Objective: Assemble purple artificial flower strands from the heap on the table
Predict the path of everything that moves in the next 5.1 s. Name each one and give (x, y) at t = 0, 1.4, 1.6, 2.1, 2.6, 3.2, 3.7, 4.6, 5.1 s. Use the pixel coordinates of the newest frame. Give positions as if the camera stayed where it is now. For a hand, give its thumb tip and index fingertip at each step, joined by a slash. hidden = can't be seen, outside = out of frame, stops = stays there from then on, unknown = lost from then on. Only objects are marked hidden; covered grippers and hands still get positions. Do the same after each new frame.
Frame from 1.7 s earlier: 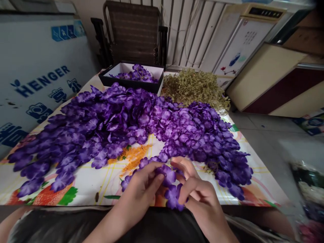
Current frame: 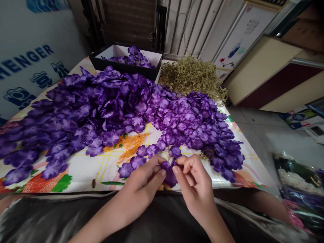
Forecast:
large purple fabric flower: (170, 173) (170, 175) (172, 174) (166, 191) (158, 215) (150, 220) (147, 163) (158, 168) (153, 174)
left hand: (166, 169)/(168, 175) (173, 175)/(172, 190) (172, 175)/(171, 187) (164, 190)/(165, 202) (153, 215)/(146, 231) (145, 219)/(134, 236) (148, 164)/(142, 180) (158, 170)/(157, 184) (145, 177)/(149, 184)
right hand: (176, 167)/(184, 176) (181, 172)/(176, 165) (183, 167)/(187, 155) (176, 155)/(167, 154) (157, 145)/(148, 144) (152, 135)/(147, 138) (167, 162)/(165, 162) (162, 174)/(160, 176) (157, 175)/(150, 175)

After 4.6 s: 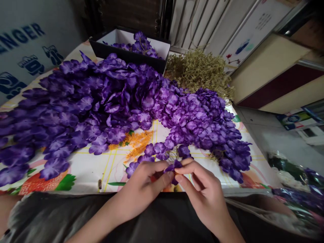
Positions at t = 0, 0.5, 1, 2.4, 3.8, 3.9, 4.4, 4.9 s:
large purple fabric flower: (174, 170) (168, 176) hidden (187, 159) (191, 199) (189, 199) (184, 206) (177, 180)
green branched plastic stem: (175, 155) (175, 155) (175, 155) (162, 162) (178, 191) (178, 191) (180, 194) (177, 191)
left hand: (175, 172)/(173, 187) (160, 180)/(164, 187) (176, 187)/(179, 195) (164, 168)/(169, 166) (174, 194)/(186, 194) (174, 195)/(184, 195) (176, 199)/(192, 200) (174, 184)/(176, 199)
right hand: (178, 176)/(178, 179) (172, 177)/(165, 177) (181, 167)/(176, 164) (189, 158)/(189, 159) (196, 189)/(186, 201) (195, 190)/(184, 202) (181, 195)/(184, 203) (182, 187)/(189, 178)

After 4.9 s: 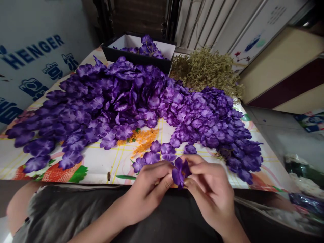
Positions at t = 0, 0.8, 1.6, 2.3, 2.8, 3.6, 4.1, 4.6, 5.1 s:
large purple fabric flower: (181, 172) (171, 155) (158, 192) (163, 201) (166, 185) (179, 180) (189, 177) stops
green branched plastic stem: (181, 184) (177, 181) (182, 182) (186, 177) (184, 164) (181, 155) stops
small purple petal layer: (190, 150) (190, 150) (190, 150) (190, 150) (193, 151) (181, 161) (170, 165) (173, 162) (175, 163)
small orange stamen: hidden (171, 155) (158, 192) hidden hidden hidden hidden hidden hidden
left hand: (178, 176)/(180, 191) (172, 157)/(166, 174) (177, 169)/(156, 189) (188, 180)/(185, 185) (182, 162)/(181, 169) (185, 174)/(179, 179) (172, 164)/(170, 180) (175, 172)/(173, 175) (174, 178)/(181, 173)
right hand: (186, 179)/(192, 169) (190, 163)/(180, 158) (184, 170)/(184, 171) (184, 182)/(181, 178) (196, 148)/(192, 149) (191, 174)/(182, 165) (178, 174)/(172, 169) (178, 176)/(176, 176) (181, 176)/(180, 178)

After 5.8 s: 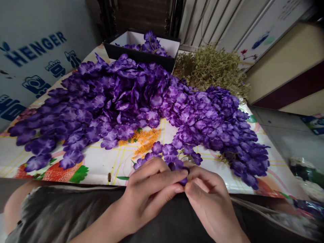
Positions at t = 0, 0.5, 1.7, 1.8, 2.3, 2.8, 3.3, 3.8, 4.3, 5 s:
small purple petal layer: (182, 174) (181, 173) (175, 165) (176, 169) (177, 168) (177, 169) (177, 168) (173, 168) (175, 170) (200, 156)
left hand: (180, 189)/(192, 174) (182, 188)/(193, 173) (173, 174)/(174, 177) (172, 171)/(174, 177) (179, 174)/(186, 178) (181, 175)/(189, 178) (180, 174)/(188, 179) (177, 173)/(176, 182) (176, 178)/(174, 189) (172, 171)/(167, 179)
right hand: (185, 184)/(185, 187) (187, 184)/(186, 189) (180, 178)/(180, 173) (178, 180)/(178, 170) (185, 180)/(178, 172) (186, 179)/(180, 172) (187, 177)/(180, 172) (181, 181)/(174, 173) (183, 173)/(178, 175) (206, 152)/(203, 161)

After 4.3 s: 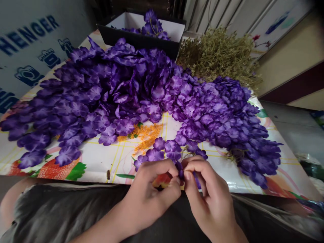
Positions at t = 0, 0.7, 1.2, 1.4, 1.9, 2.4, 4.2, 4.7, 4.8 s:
small purple petal layer: (181, 172) (208, 154) (206, 157) (205, 157) (188, 197) (182, 176) hidden hidden hidden
large purple fabric flower: hidden (107, 136) (113, 128) (116, 126) (151, 141) (182, 170) (126, 120) (98, 112) (97, 112)
left hand: (180, 179)/(179, 191) (176, 171)/(170, 179) (134, 134)/(131, 144) (122, 129)/(120, 119) (144, 134)/(141, 137) (183, 169)/(185, 176) (129, 124)/(124, 128) (107, 117)/(101, 124) (108, 118)/(102, 125)
right hand: (189, 173)/(184, 177) (215, 150)/(210, 159) (212, 151)/(209, 151) (210, 151)/(208, 152) (195, 178)/(188, 185) (189, 169)/(186, 172) (142, 161)/(148, 137) (150, 125)/(152, 122) (152, 126)/(153, 124)

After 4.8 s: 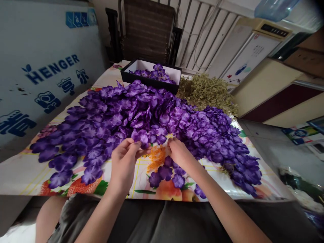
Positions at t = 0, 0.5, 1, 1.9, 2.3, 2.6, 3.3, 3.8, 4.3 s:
large purple fabric flower: (200, 191) (200, 191) (200, 191) (200, 191) (200, 191) (203, 185) (190, 193) (181, 197) (186, 223)
green branched plastic stem: (196, 173) (196, 173) (196, 173) (196, 173) (197, 169) (203, 176) (211, 186) (206, 187) (198, 191)
large purple fabric flower: (140, 138) (183, 168) (190, 175) (202, 187) (233, 172) (239, 169) (224, 188) (218, 195) (215, 197)
small orange stamen: (204, 188) (204, 188) (204, 188) (204, 188) (204, 188) (203, 188) (199, 188) (188, 192) hidden
small orange stamen: hidden (194, 170) (191, 179) hidden hidden hidden hidden hidden hidden
left hand: (142, 142)/(138, 146) (181, 171)/(181, 173) (188, 180)/(190, 185) (192, 188)/(201, 184) (197, 183)/(203, 178) (198, 173)/(202, 176) (200, 190)/(202, 190) (201, 187)/(204, 196) (208, 183)/(203, 194)
right hand: (163, 145)/(164, 143) (195, 177)/(199, 179) (192, 181)/(194, 185) (206, 185)/(201, 185) (229, 171)/(229, 172) (236, 169)/(233, 166) (221, 187)/(222, 185) (213, 192)/(220, 197) (214, 191)/(219, 201)

